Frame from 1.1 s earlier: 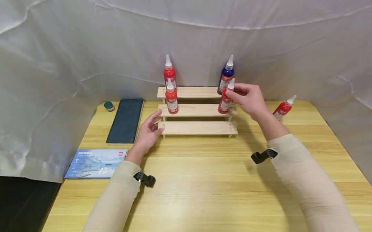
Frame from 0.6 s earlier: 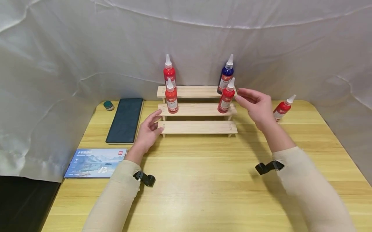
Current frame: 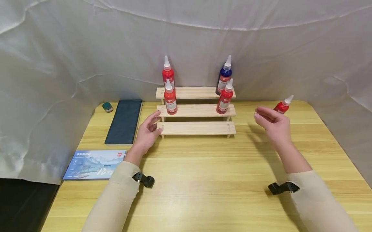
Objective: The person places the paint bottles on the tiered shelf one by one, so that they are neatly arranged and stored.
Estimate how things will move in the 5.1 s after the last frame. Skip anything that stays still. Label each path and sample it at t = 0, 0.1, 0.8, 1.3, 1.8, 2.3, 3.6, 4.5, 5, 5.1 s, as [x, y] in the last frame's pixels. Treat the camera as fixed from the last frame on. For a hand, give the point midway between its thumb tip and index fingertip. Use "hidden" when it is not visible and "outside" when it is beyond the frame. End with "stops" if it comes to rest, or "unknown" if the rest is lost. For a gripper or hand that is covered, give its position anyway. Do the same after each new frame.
red paint bottle with white nozzle: [281, 109] [281, 109] [281, 109] [278, 111] [278, 111] [276, 112] [254, 121] [222, 117] [208, 119] [206, 119]
right hand: [257, 111] [263, 113] [293, 106] [284, 102] [283, 103] [282, 103] [261, 112] [228, 108] [211, 110] [209, 111]

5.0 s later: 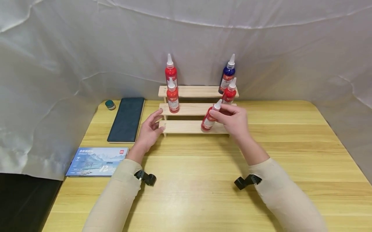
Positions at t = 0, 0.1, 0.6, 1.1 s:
red paint bottle with white nozzle: [210, 118] [209, 118] [203, 119] [202, 119]
right hand: [213, 109] [211, 109] [203, 111] [202, 112]

